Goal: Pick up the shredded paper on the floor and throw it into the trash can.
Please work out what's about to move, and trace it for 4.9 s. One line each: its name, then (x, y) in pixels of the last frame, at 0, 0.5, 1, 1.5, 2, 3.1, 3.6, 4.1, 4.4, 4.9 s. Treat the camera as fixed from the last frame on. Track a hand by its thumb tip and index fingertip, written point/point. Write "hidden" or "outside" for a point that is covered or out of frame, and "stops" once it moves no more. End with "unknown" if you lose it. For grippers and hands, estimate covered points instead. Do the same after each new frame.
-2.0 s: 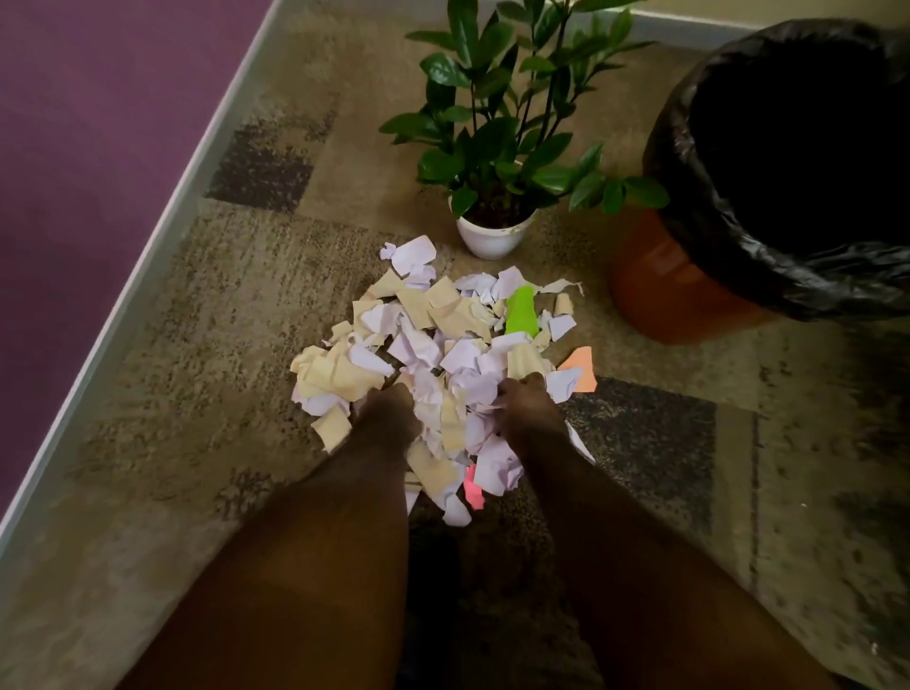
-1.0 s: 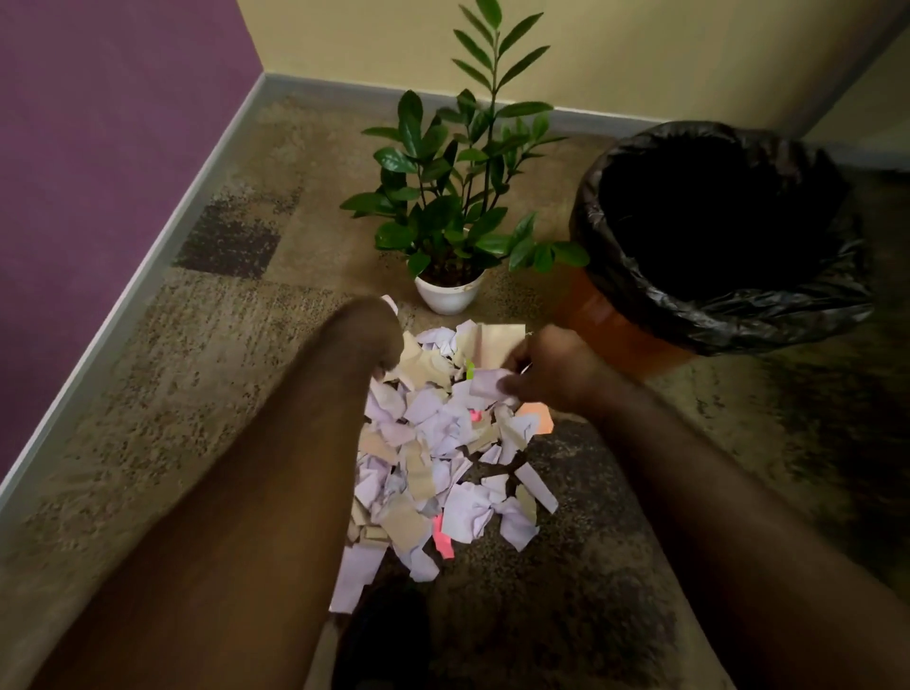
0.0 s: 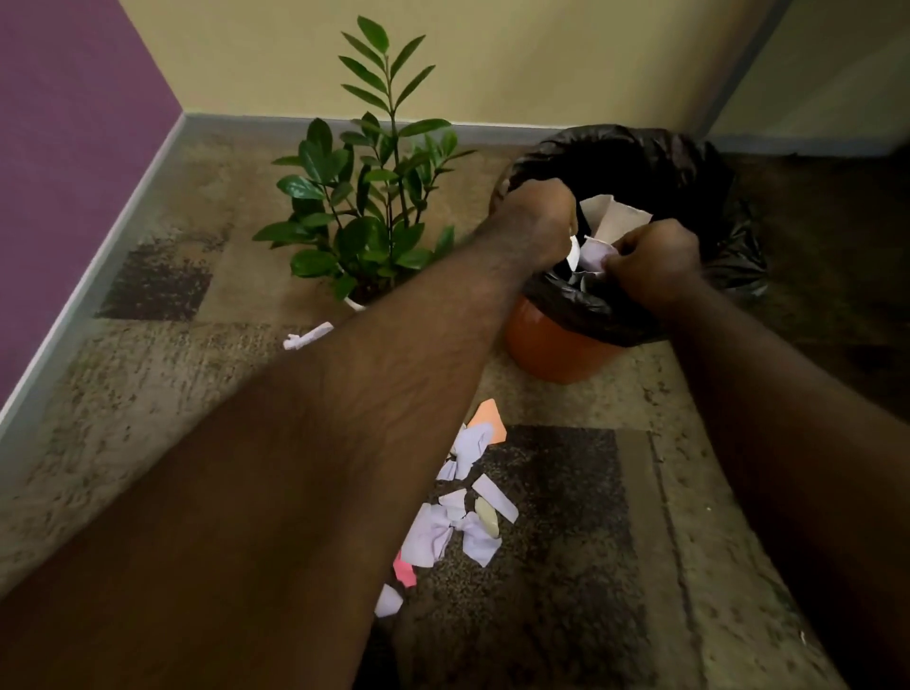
handful of tan and white paper scraps: (607, 230) (575, 260) hidden hidden hidden hidden hidden hidden hidden hidden
small handful of white and tan paper scraps: hidden hidden (304, 599) (305, 591) (309, 555) (306, 514) (491, 216) (608, 221) (607, 249) hidden
handful of white paper pieces: (458, 525) (458, 525) (458, 525) (435, 524) (417, 511) (467, 475) (595, 252) (641, 253) (622, 271) hidden
left hand: (558, 227)/(568, 230) (535, 223)/(570, 224) (310, 466)/(316, 449) (344, 626)/(279, 584) (347, 587)/(310, 531) (307, 509)/(299, 514) (471, 225)/(464, 223) (577, 224)/(575, 229) (580, 246)/(576, 240) (453, 266)/(474, 245)
right hand: (608, 254)/(614, 253) (587, 260)/(589, 255) (487, 406)/(477, 391) (429, 559)/(461, 478) (419, 538)/(409, 495) (456, 461)/(450, 456) (614, 236)/(615, 230) (663, 243)/(664, 236) (643, 251)/(646, 239) (593, 268)/(560, 245)

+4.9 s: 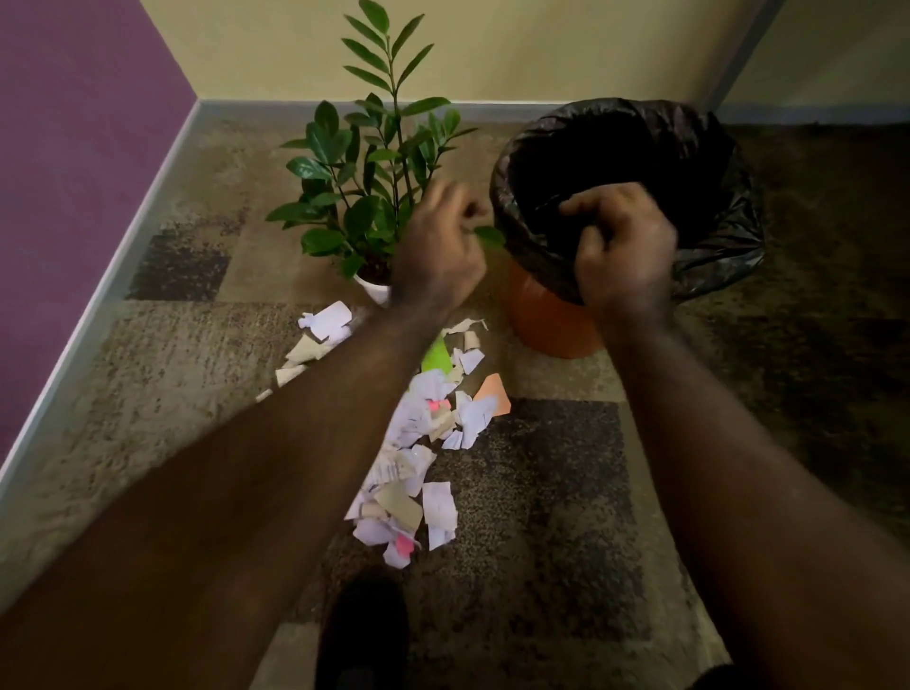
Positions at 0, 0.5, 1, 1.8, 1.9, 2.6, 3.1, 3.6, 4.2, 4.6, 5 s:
bunch of beige and white paper scraps: (412, 509) (407, 509) (397, 517) (399, 480) (406, 460) (542, 213) (614, 217) (583, 253) hidden hidden hidden
handful of cream and white paper scraps: hidden (255, 451) (255, 451) (255, 451) (255, 451) hidden hidden hidden hidden (274, 445) (299, 441)
handful of white and orange paper scraps: (481, 408) (481, 408) (481, 408) (481, 408) (481, 408) (481, 408) (481, 408) (481, 408) (481, 408) (475, 409) (431, 415)
left hand: (452, 240)/(472, 219) (369, 526)/(379, 479) (399, 511)/(402, 494) (400, 486)/(393, 459) (404, 468)/(395, 439) (530, 213)/(521, 180) (574, 195)/(594, 180) (552, 212)/(575, 175) (358, 320)/(378, 303) (302, 466)/(259, 424) (342, 475)/(313, 429)
right hand: (585, 238)/(553, 217) (440, 536)/(442, 469) (403, 541)/(405, 500) (430, 471)/(433, 462) (438, 450)/(441, 438) (594, 204)/(597, 191) (644, 229)/(636, 221) (616, 240)/(617, 218) (473, 288)/(449, 272) (477, 442)/(491, 382) (419, 454)/(430, 388)

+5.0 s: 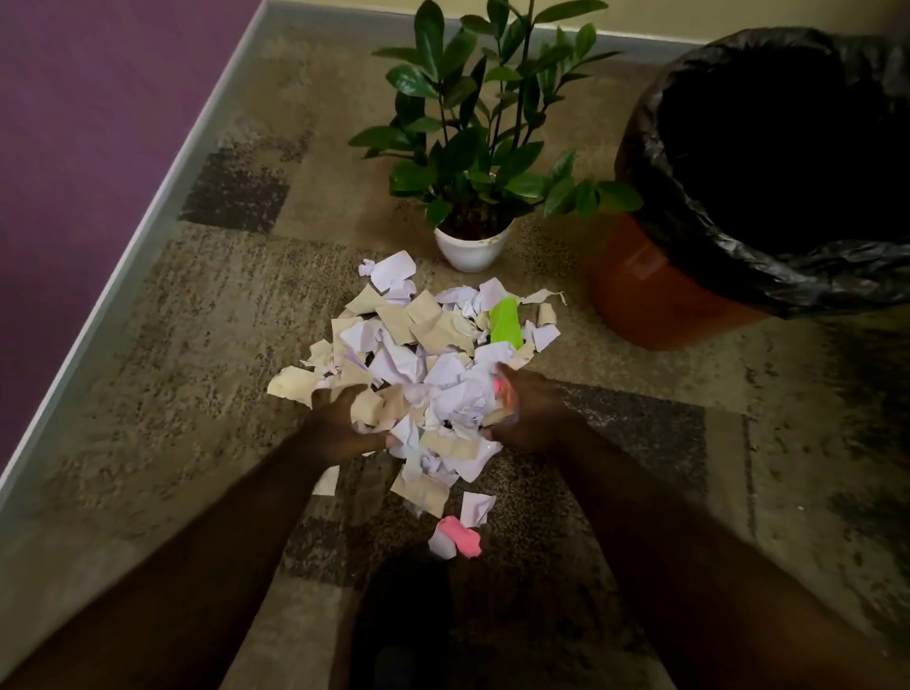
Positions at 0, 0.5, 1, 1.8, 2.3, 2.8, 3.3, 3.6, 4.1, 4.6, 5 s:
handful of cream and white paper scraps: (358, 404) (373, 411) (385, 404) (654, 80) (801, 143) (769, 230) hidden hidden hidden hidden hidden
handful of white and orange paper scraps: (499, 394) (492, 396) (515, 402) (755, 191) (851, 182) (802, 223) hidden hidden hidden hidden hidden
handful of small white paper shreds: hidden hidden hidden hidden hidden hidden hidden (486, 468) (478, 485) (471, 472) (474, 474)
left hand: (395, 443)/(366, 388) (383, 424)/(383, 423) (372, 375)/(367, 370) (637, 48)/(620, 55) (761, 125)/(765, 129) (744, 181)/(732, 188) (631, 177)/(654, 166) (467, 348)/(490, 338) (474, 558)/(455, 468) (437, 527)/(438, 500) (422, 502)/(432, 479)
right hand: (482, 435)/(499, 363) (488, 423)/(479, 414) (510, 399)/(508, 383) (769, 189)/(769, 185) (861, 190)/(856, 181) (838, 202)/(828, 181) (872, 163)/(845, 130) (707, 211)/(670, 188) (490, 548)/(471, 444) (470, 499)/(463, 464) (477, 485)/(476, 474)

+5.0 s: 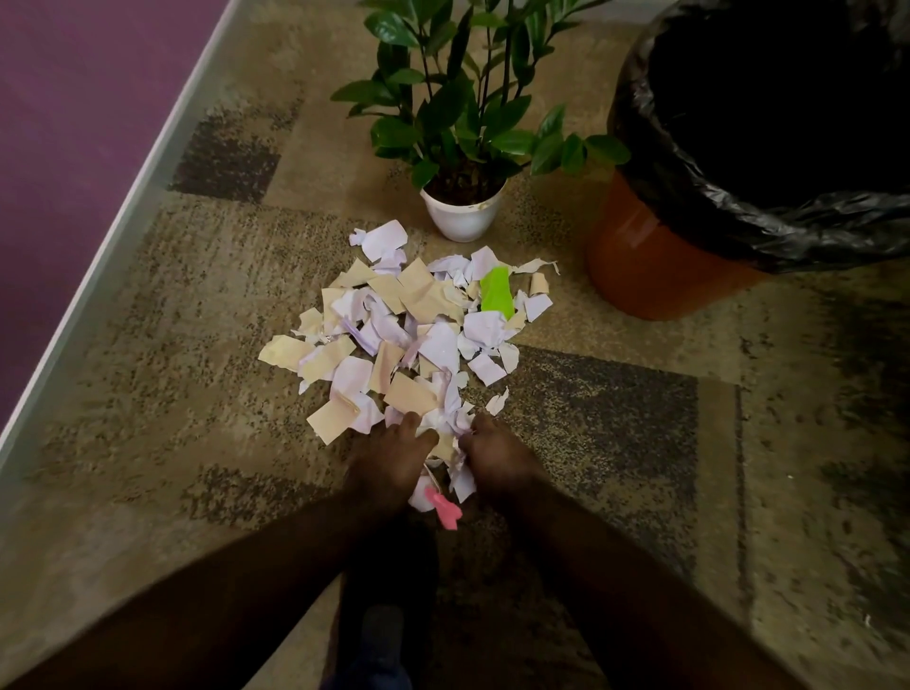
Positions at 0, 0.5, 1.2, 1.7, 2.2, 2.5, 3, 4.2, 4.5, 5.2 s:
handful of beige and white torn paper: (432, 444) (433, 444) (448, 394) (603, 142) (840, 31) (802, 121) (761, 161) hidden hidden hidden
handful of small white paper shreds: (461, 438) (465, 434) (508, 357) (823, 146) (866, 133) (860, 163) (837, 153) hidden hidden hidden
bunch of pale lilac paper scraps: hidden hidden (468, 422) (468, 422) (468, 422) (468, 422) (468, 422) (468, 422) (468, 422) (447, 419)
left hand: (410, 468)/(421, 446) (420, 455)/(428, 435) (440, 364)/(446, 352) (552, 139)/(578, 107) (776, 21)/outside (747, 111)/(769, 98) (729, 135)/(733, 128) (477, 535)/(488, 487) (475, 508)/(486, 478) (413, 481)/(409, 452)
right hand: (466, 452)/(465, 442) (477, 438)/(474, 435) (523, 371)/(536, 354) (749, 194)/(747, 194) (801, 161)/(831, 160) (840, 191)/(815, 184) (808, 170)/(807, 154) (584, 398)/(596, 369) (548, 399)/(549, 390) (441, 440)/(457, 382)

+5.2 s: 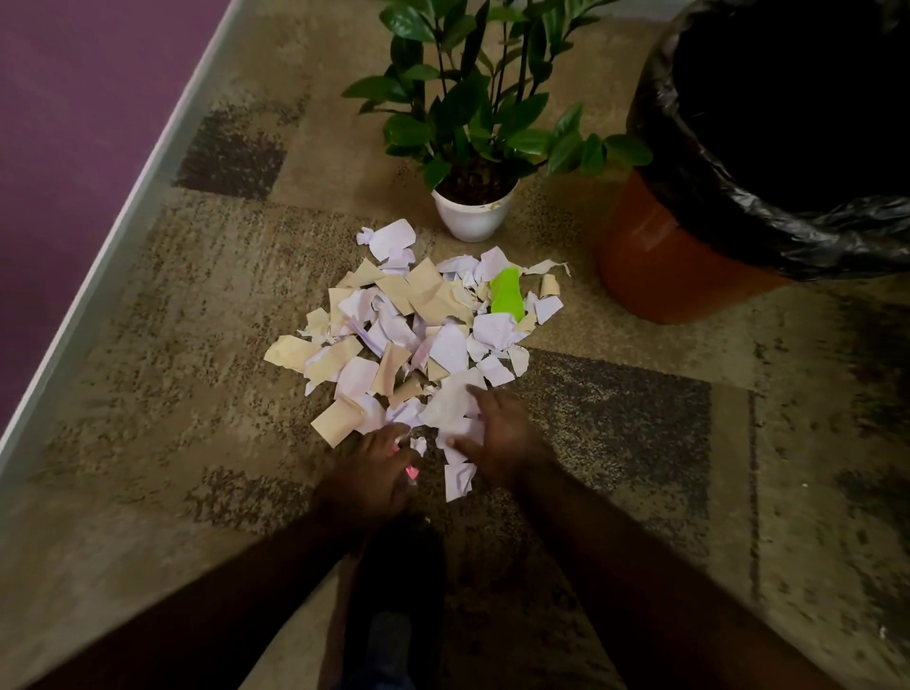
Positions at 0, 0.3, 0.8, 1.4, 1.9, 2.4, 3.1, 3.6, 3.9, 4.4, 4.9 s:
bunch of pale lilac paper scraps: (456, 424) (445, 436) (447, 427) (462, 406) (554, 301) (847, 116) (836, 136) hidden hidden hidden hidden
left hand: (421, 487)/(417, 457) (437, 510)/(420, 461) (424, 478)/(422, 446) (413, 430)/(410, 428) (448, 241)/(459, 232) (756, 3)/outside (811, 95)/(805, 72) (569, 97)/(605, 66) (335, 300)/(346, 276) (345, 455)/(324, 401) (396, 461)/(379, 390)
right hand: (450, 445)/(466, 385) (453, 510)/(440, 421) (463, 452)/(457, 433) (483, 430)/(482, 417) (556, 329)/(556, 317) (828, 148)/(831, 141) (793, 155)/(813, 138) (835, 79)/(814, 61) (528, 278)/(523, 255) (492, 431)/(492, 409) (419, 467)/(423, 385)

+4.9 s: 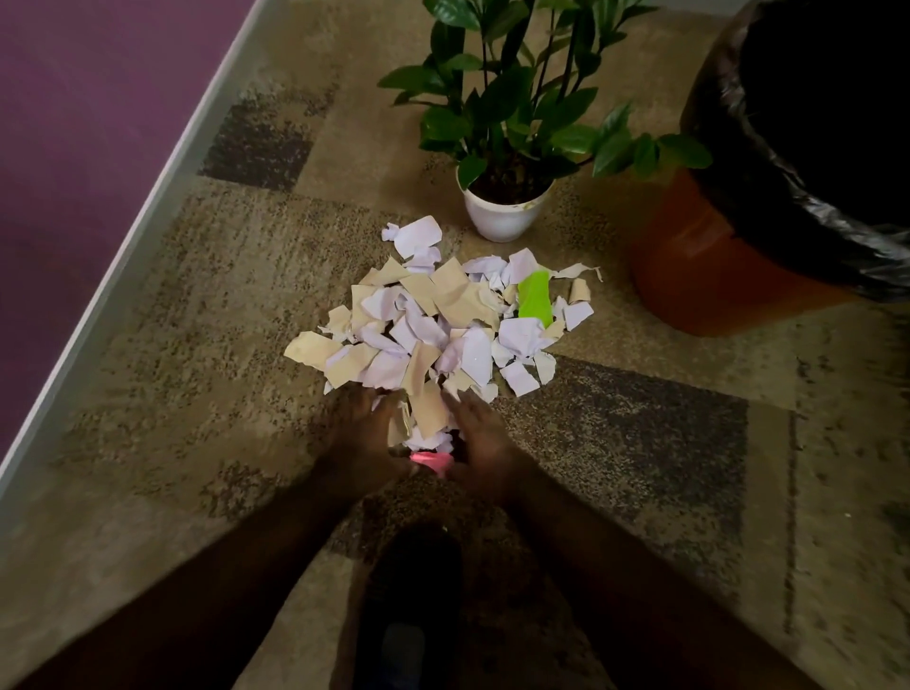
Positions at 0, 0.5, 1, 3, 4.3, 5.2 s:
bunch of tan, white and pink paper scraps: (428, 424) (435, 434) (437, 435) (863, 180) hidden hidden
bunch of white, tan and green paper scraps: (448, 349) (448, 349) (448, 349) hidden (446, 351) (441, 405)
left hand: (414, 466)/(399, 392) (424, 456)/(422, 417) (429, 463)/(428, 433) unknown
right hand: (438, 474)/(445, 389) (441, 463)/(435, 429) (453, 459)/(446, 448) outside (485, 366)/(521, 304) (487, 401)/(479, 396)

